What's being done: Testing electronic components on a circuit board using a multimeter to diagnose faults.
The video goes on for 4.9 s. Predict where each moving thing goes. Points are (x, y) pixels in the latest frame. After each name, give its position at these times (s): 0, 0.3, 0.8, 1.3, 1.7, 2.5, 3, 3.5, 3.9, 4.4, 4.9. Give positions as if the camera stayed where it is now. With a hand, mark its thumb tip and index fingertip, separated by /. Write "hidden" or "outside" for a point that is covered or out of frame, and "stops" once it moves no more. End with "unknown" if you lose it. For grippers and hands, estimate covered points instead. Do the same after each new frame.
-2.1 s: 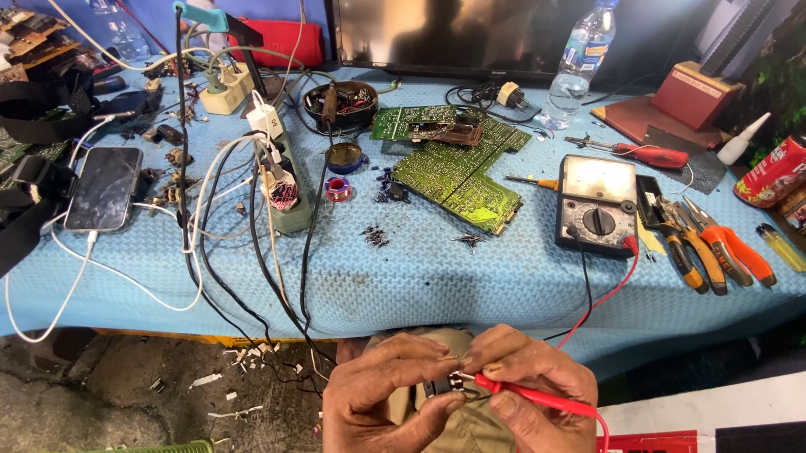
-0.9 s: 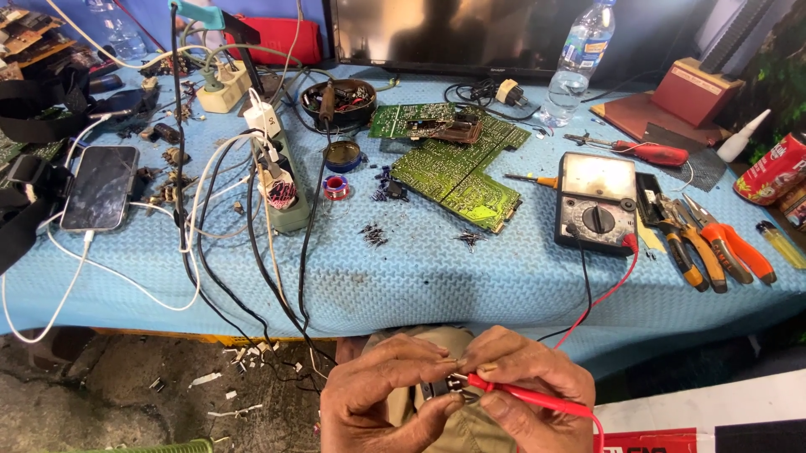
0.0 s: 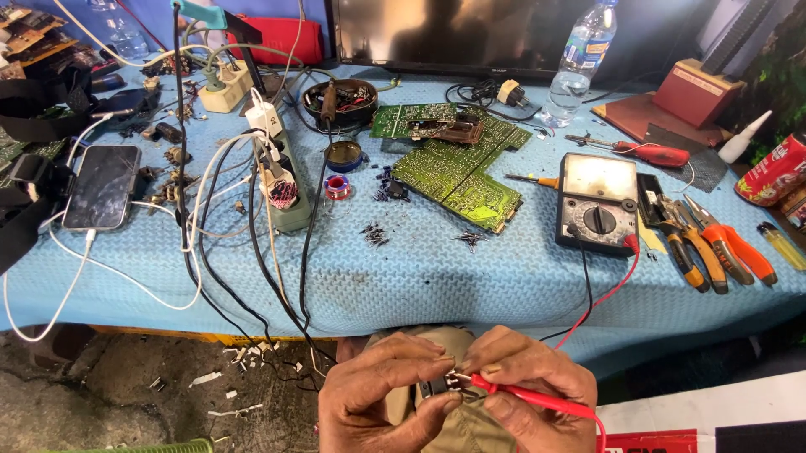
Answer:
small black electronic component: (437, 385) (438, 385) (437, 386) (438, 389) (440, 392) (441, 395) (441, 395) (439, 397) (418, 366) hidden hidden
red multimeter probe: (528, 394) (526, 397) (527, 398) (528, 400) (528, 397) (525, 401) (527, 401) (525, 402) (542, 387) (456, 383) (443, 390)
left hand: (461, 398)/(445, 366) (461, 397)/(447, 367) (461, 397)/(447, 368) (459, 402)/(445, 371) (459, 405)/(448, 372) (458, 407)/(449, 373) (456, 409)/(450, 375) (453, 413)/(449, 377) (424, 378)/(430, 354) (385, 333)/(411, 323) (383, 329)/(408, 314)
right hand: (491, 402)/(487, 378) (490, 406)/(484, 381) (488, 406)/(483, 382) (488, 409)/(485, 383) (492, 406)/(489, 382) (481, 410)/(483, 384) (488, 409)/(487, 384) (482, 413)/(486, 387) (504, 373)/(499, 336) (430, 363)/(417, 340) (422, 381)/(400, 354)

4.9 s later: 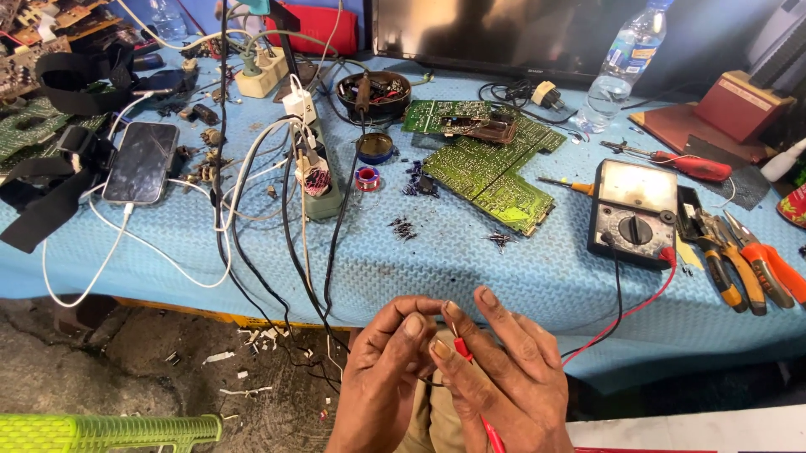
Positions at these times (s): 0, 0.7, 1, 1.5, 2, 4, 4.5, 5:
red multimeter probe: (477, 388) (502, 390) (475, 430) outside outside outside outside (609, 275)
black multimeter probe: hidden (417, 377) (418, 394) (422, 389) (436, 436) outside (558, 433) (553, 236)
left hand: (416, 322)/(439, 310) (387, 309)/(413, 310) (391, 312)/(420, 316) (390, 375)/(410, 372) (299, 448)/(325, 439) unknown
right hand: (456, 377)/(435, 348) (472, 370)/(455, 335) (441, 426)/(443, 400) outside/(467, 452) outside outside (613, 448)/(613, 441) (583, 254)/(585, 240)

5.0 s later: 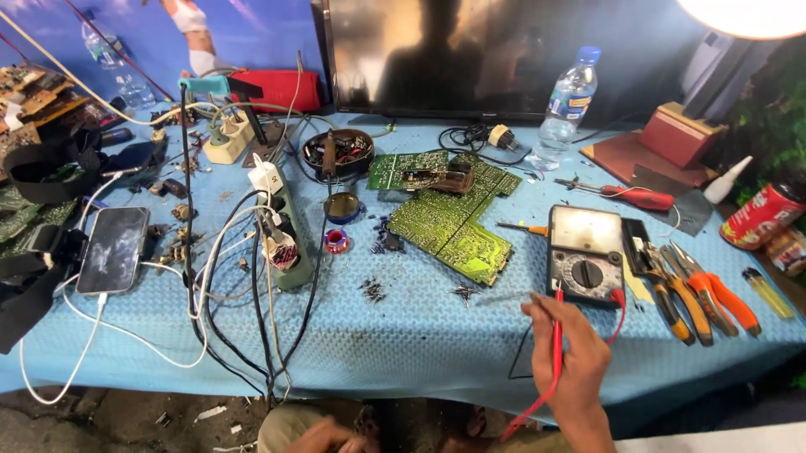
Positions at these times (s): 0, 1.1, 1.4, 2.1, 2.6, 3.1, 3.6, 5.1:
red multimeter probe: (558, 335) (527, 299) stops
black multimeter probe: (506, 298) (468, 277) (467, 269) (455, 251) (463, 239) stops
notched brown circuit board with green underside: (408, 171) (408, 171) (408, 171) (408, 171) (408, 171) (408, 171) (408, 171) (420, 130)
left hand: (362, 433)/(372, 448) (433, 278)/(443, 254) (436, 284)/(439, 259) (433, 276)/(432, 256) (445, 244)/(453, 212) unknown
right hand: (533, 315)/(535, 300) (505, 286)/(501, 280) (507, 288)/(504, 280) (502, 285)/(502, 278) (505, 281)/(506, 274) stops

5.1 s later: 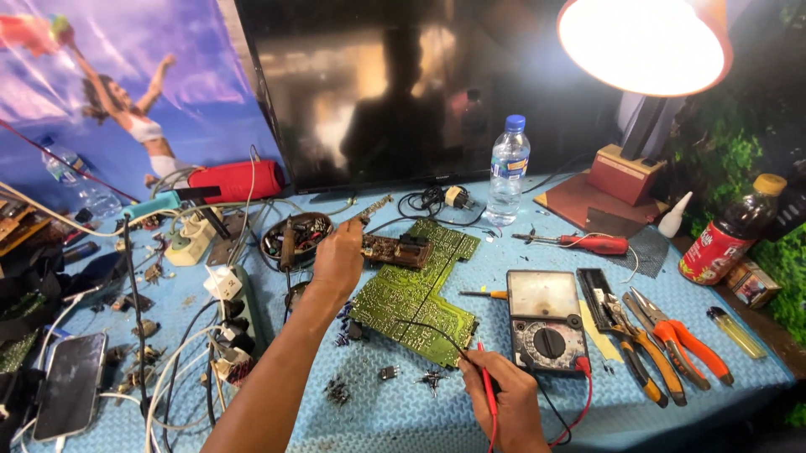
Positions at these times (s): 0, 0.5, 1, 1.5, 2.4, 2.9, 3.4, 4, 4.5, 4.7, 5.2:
red multimeter probe: (487, 383) (511, 374) stops
black multimeter probe: (413, 325) (438, 322) (460, 319) (471, 327) stops
notched brown circuit board with green underside: (370, 211) (361, 272) (416, 357) (416, 354) (419, 355) (420, 354) (417, 356) stops
left hand: (341, 245)/(355, 222) (321, 300)/(326, 312) (379, 367)/(391, 356) (384, 380)/(389, 351) (393, 381)/(384, 342) (395, 383)/(383, 343) (392, 384)/(380, 343) (389, 385)/(367, 334) stops
right hand: (461, 368)/(464, 358) (491, 356)/(485, 348) (486, 366)/(489, 350) (485, 370)/(491, 353) (482, 369)/(485, 355) stops

